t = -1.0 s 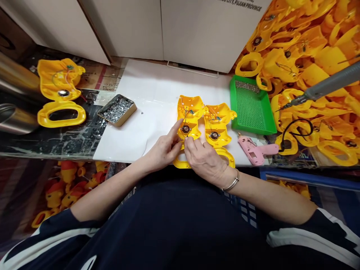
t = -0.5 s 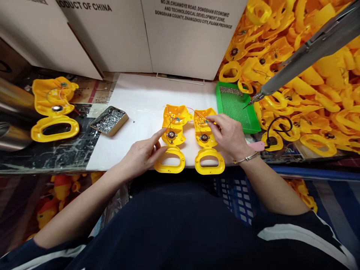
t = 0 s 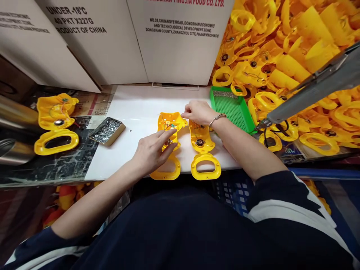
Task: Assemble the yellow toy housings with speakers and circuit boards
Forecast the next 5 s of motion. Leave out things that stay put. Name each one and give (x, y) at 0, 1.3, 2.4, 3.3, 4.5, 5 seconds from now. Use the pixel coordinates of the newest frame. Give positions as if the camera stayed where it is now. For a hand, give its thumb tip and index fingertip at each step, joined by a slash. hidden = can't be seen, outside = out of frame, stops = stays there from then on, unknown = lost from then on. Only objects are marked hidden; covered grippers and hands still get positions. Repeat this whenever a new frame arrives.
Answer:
yellow toy housing with speaker and loop handle: (201, 143) (204, 145) (202, 145) (200, 144) (196, 156) (197, 157)
pink hot glue gun: (250, 152) (250, 152) (250, 152) (250, 152) (248, 147) (250, 116)
left hand: (175, 142)/(177, 130) (198, 139)/(195, 144) (194, 163)/(201, 137) (195, 163)/(199, 132) (194, 126)/(191, 128) (192, 128)/(189, 134)
right hand: (182, 113)/(187, 116) (209, 138)/(207, 139) (202, 150)/(202, 152) (201, 161)/(201, 160) (244, 154)/(236, 142) (237, 131)/(222, 117)

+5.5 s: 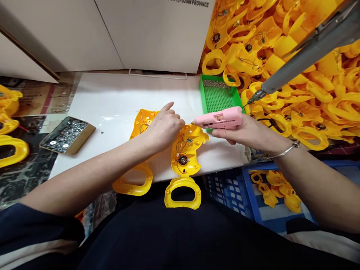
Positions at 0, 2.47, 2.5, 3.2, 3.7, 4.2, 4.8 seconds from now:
yellow toy housing with speaker and loop handle: (139, 152) (150, 157) (149, 157) (151, 159) (152, 159) (152, 156) (151, 159)
pink hot glue gun: (219, 119) (201, 110) (201, 110) (187, 114) (186, 115) (209, 134) (233, 152)
left hand: (176, 125)/(177, 134) (158, 122)/(160, 123) (158, 123)/(161, 124) (160, 123)/(162, 124) (160, 124)/(162, 125) (155, 121)/(156, 122) (178, 140)/(185, 138)

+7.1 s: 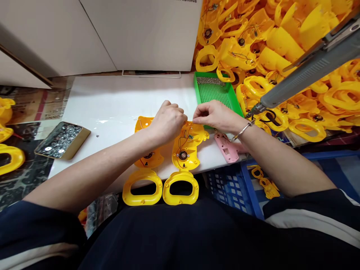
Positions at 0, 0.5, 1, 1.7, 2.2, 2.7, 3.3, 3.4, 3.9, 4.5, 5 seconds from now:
yellow toy housing with speaker and loop handle: (183, 157) (182, 158) (176, 168) (176, 169) (178, 170) (190, 144) (184, 145) stops
left hand: (182, 119)/(180, 127) (180, 118)/(180, 125) (188, 120)/(192, 120) (184, 125)/(193, 105) (190, 125)/(194, 111) (141, 117)/(147, 117) (141, 140)/(141, 144) (140, 139)/(140, 143) (141, 141)/(142, 145) (140, 140)/(140, 144) (146, 126)/(148, 128)
right hand: (194, 121)/(196, 123) (198, 116)/(198, 119) (198, 123)/(197, 128) (181, 128)/(180, 127) (185, 129)/(187, 129) (197, 113)/(197, 113) (149, 146)/(148, 147) (145, 158)/(148, 157) (144, 128)/(147, 130) (133, 118)/(135, 123) (141, 120)/(138, 119)

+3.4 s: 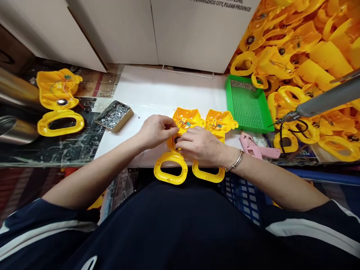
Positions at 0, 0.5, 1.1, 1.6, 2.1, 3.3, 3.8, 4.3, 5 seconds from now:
yellow toy housing with speaker and loop handle: (178, 143) (181, 144) (181, 144) (182, 143) (181, 144) (181, 152) (180, 151) (180, 154) (180, 156)
left hand: (177, 129)/(174, 133) (178, 131)/(176, 135) (178, 129)/(175, 133) (188, 118)/(187, 120) (183, 114)/(186, 108) (183, 116)/(187, 122) (181, 115)/(186, 116) (197, 113)/(197, 109) (193, 115)/(194, 107)
right hand: (179, 146)/(180, 146) (183, 120)/(182, 123) (175, 110)/(174, 115) (188, 112)/(183, 111) (197, 111)/(195, 113) (195, 113)/(194, 119) (197, 111)/(194, 112) (198, 113)/(194, 114) (189, 118)/(189, 118)

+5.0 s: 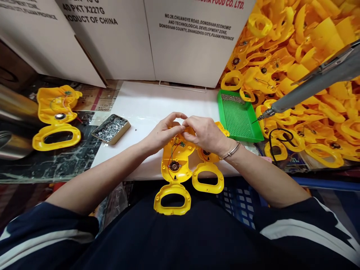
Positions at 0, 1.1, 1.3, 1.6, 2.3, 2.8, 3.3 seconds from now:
yellow toy housing with speaker and loop handle: (175, 167) (172, 154) (172, 154) (172, 154) (172, 156) (186, 152) (205, 143)
yellow toy housing with speaker and loop handle: (208, 152) (208, 152) (204, 145) (203, 143) (207, 143) (198, 156) (237, 158)
left hand: (186, 127)/(187, 120) (175, 119)/(170, 102) (214, 226)/(244, 180) unknown
right hand: (183, 130)/(183, 130) (212, 171)/(209, 157) (210, 162)/(206, 149) (209, 160)/(207, 148) (213, 160)/(210, 147) (200, 178)/(200, 166) (223, 192)/(229, 179)

